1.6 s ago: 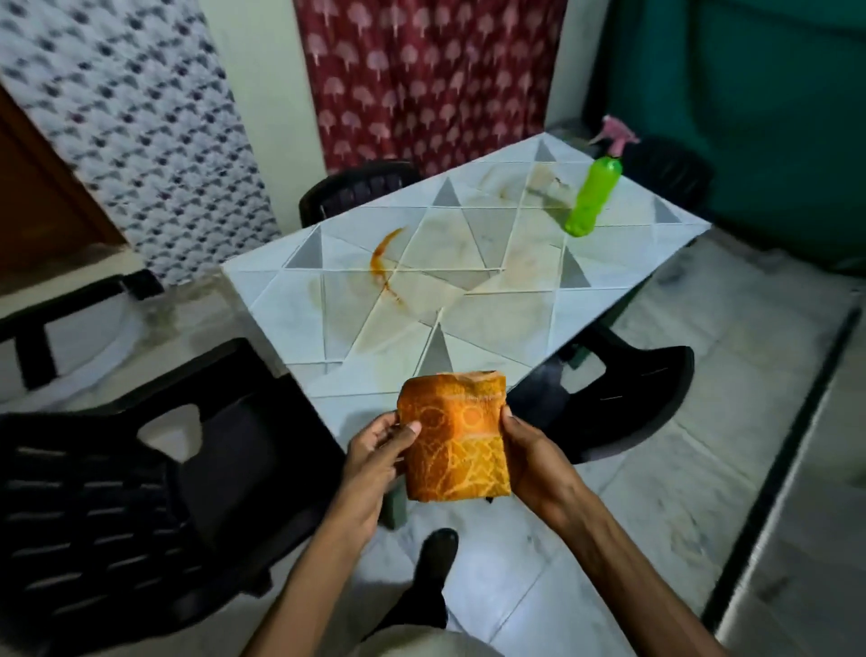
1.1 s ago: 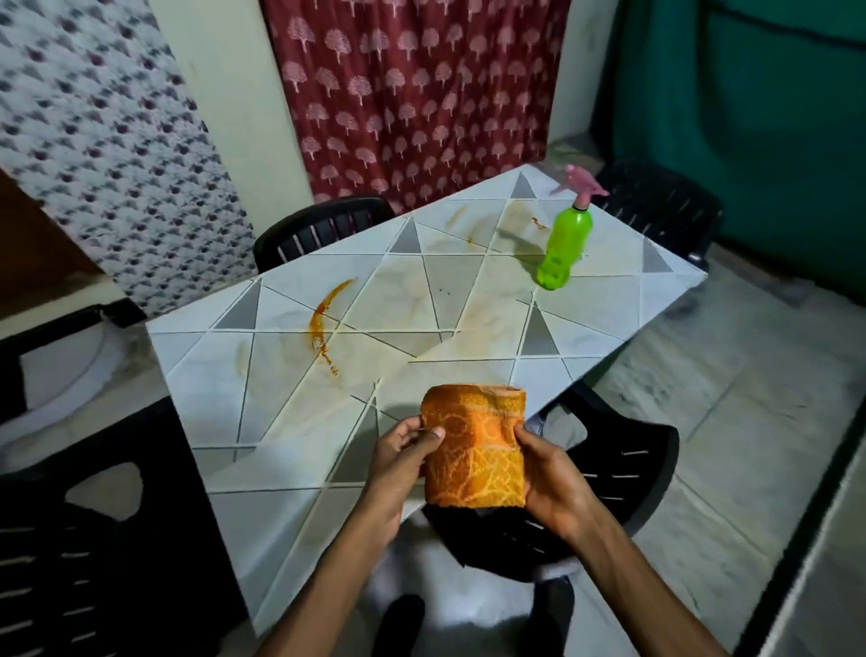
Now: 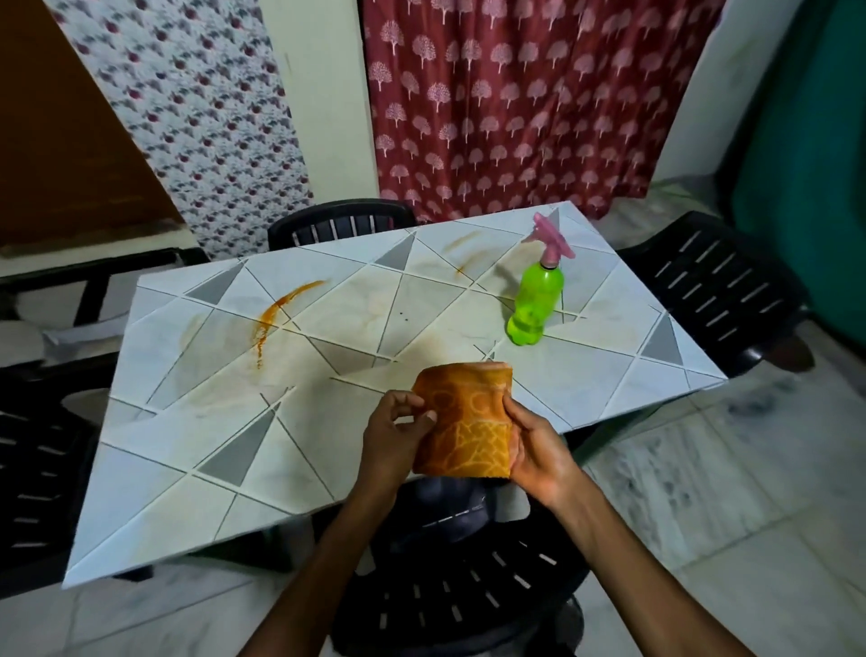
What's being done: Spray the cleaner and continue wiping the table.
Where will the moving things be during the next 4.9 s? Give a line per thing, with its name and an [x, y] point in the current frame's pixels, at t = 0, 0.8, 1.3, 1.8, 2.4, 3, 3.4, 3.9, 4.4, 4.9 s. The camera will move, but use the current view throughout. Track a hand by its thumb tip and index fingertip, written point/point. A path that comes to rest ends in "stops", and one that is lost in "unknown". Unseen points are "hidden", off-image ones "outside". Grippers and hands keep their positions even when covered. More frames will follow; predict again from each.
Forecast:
orange patterned cloth: [464, 420] [613, 366] [504, 371] [410, 390] [388, 407] stops
green spray bottle with pink nozzle: [539, 289] [539, 289] [539, 289] [539, 289] [539, 289] [539, 289] [553, 281] [605, 302] [612, 288] [587, 278]
left hand: [431, 412]/[421, 406] [605, 365]/[594, 358] [531, 373]/[503, 363] [426, 405]/[405, 382] [440, 393]/[427, 377] [513, 401]/[475, 373] [519, 402]/[477, 376] [527, 289]/[503, 276] [516, 294]/[500, 266] [516, 292]/[501, 262]
right hand: [501, 398]/[467, 406] [665, 327]/[611, 341] [526, 364]/[512, 353] [440, 381]/[424, 368] [486, 344]/[477, 334] [539, 290]/[536, 242] [540, 238]/[534, 235] [575, 240]/[569, 244] [603, 222]/[596, 223] [580, 218]/[574, 208]

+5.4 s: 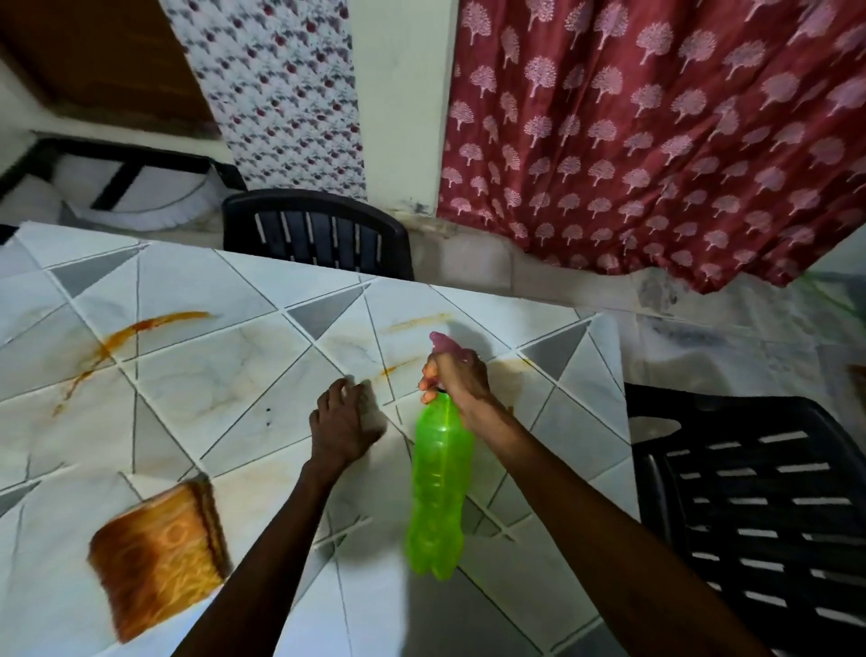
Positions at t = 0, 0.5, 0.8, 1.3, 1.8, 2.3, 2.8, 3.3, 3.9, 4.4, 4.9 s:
green spray bottle with pink nozzle: [441, 463] [427, 542] [530, 606] outside outside outside outside outside outside outside outside
left hand: [387, 431]/[356, 384] [338, 467]/[294, 424] [385, 485]/[346, 436] [479, 541]/[441, 481] [390, 600]/[337, 566] outside/[228, 630] outside/[245, 636] outside/[377, 641] outside outside outside/[521, 597]
right hand: [432, 357]/[424, 355] [382, 433]/[370, 443] [492, 467]/[489, 479] [670, 602]/[652, 568] [544, 630]/[513, 609] outside outside outside outside outside outside

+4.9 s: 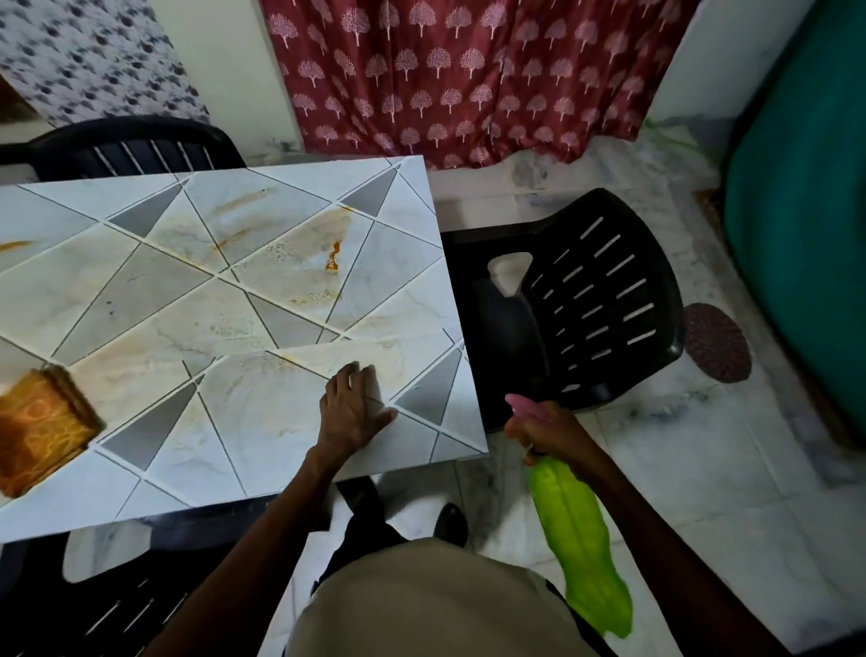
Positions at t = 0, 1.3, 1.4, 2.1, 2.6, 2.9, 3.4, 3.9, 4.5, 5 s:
orange patterned cloth: [38, 429] [38, 429] [38, 429] [38, 429] [38, 429] [34, 423] [163, 317] [354, 286] [401, 262] [373, 246]
green spray bottle with pink nozzle: [572, 523] [121, 285] [60, 273] outside outside stops
left hand: [398, 417]/[366, 372] [69, 332]/[46, 330] [36, 336]/[5, 338] [10, 363]/outside outside [0, 412]/outside [124, 287]/[121, 298] [341, 284]/[314, 269] [388, 262]/[385, 263] [351, 208]/[356, 206]
right hand: [513, 435]/[499, 407] [25, 240]/outside outside outside outside [91, 357]/[92, 350] [179, 288]/[177, 303] [363, 268]/[348, 271] [405, 261]/[397, 258] [409, 307]/[419, 267]

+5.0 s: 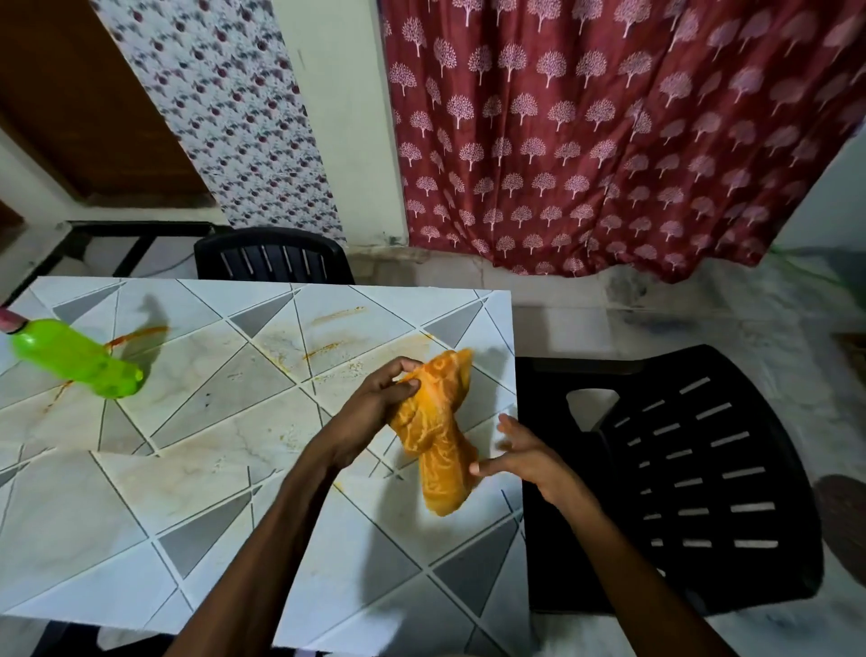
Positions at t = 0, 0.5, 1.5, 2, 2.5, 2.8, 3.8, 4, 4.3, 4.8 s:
orange patterned cloth: [437, 424] [414, 406] [446, 412] [499, 392] [525, 332] [497, 309] [497, 356] [498, 318] [473, 355] [447, 346]
left hand: [423, 383]/[429, 378] [370, 332]/[399, 349] [417, 410]/[417, 390] [462, 336]/[466, 345] [466, 329]/[443, 306] [431, 330]/[421, 309] [412, 330]/[414, 314] [396, 325]/[407, 322] [387, 321]/[386, 315] [385, 326]/[382, 308]
right hand: [467, 476]/[487, 420] [415, 397]/[411, 386] [464, 415]/[472, 393] [541, 362]/[506, 361] [531, 317]/[530, 306] [497, 339]/[479, 321] [483, 359]/[494, 334] [476, 315]/[490, 296] [450, 368]/[451, 335] [424, 356]/[423, 327]

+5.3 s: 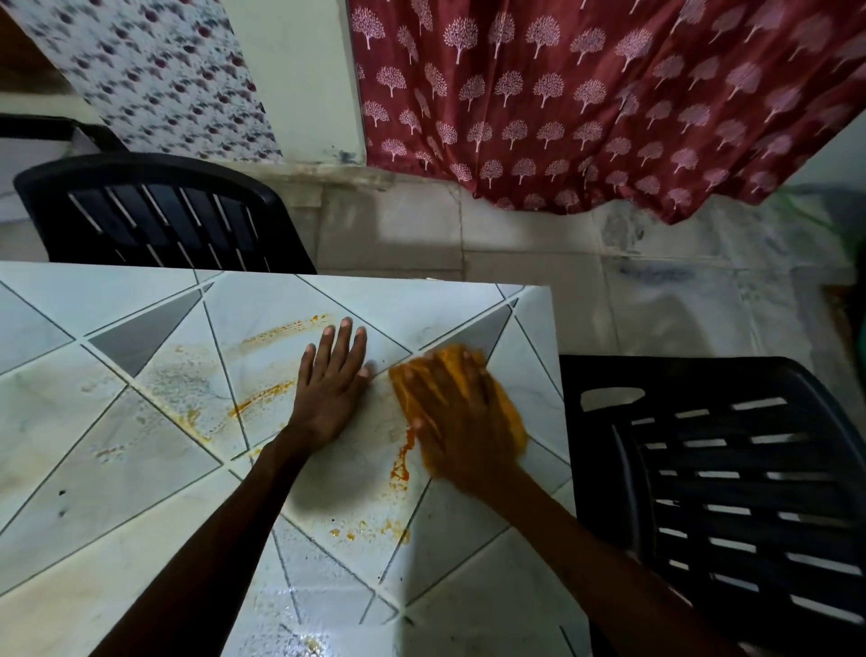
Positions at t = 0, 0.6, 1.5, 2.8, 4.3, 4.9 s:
orange patterned cloth: [456, 404] [506, 432] [533, 352] [547, 431] [496, 448] [447, 474]
left hand: [367, 367]/[357, 326] [373, 368]/[362, 328] [459, 443]/[435, 379] [473, 448]/[446, 378] [319, 417]/[327, 410] [289, 386]/[282, 361]
right hand: [419, 416]/[419, 368] [473, 444]/[476, 392] [507, 343]/[527, 310] [519, 432]/[531, 385] [466, 444]/[491, 394] [418, 479]/[429, 422]

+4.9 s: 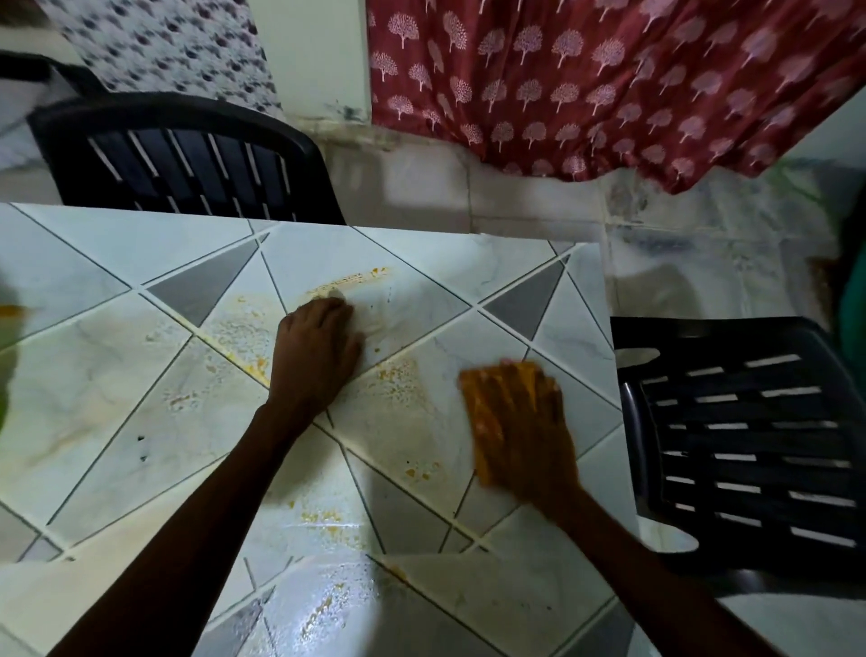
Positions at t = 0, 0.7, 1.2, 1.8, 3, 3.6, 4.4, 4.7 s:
orange patterned cloth: [513, 417] [519, 324] [411, 380] [363, 387] [178, 282] [213, 261] [209, 392] [398, 374]
left hand: [358, 335]/[345, 311] [328, 308]/[312, 277] [263, 328]/[241, 294] [233, 322]/[215, 288] [94, 394]/[74, 366] [80, 410]/[55, 384] [95, 434]/[88, 386] [231, 413]/[195, 370]
right hand: [484, 422]/[492, 370] [486, 326]/[510, 287] [383, 397]/[370, 345] [338, 401]/[316, 355] [131, 301]/[129, 256] [164, 266]/[182, 225] [171, 419]/[157, 367] [372, 383]/[377, 334]

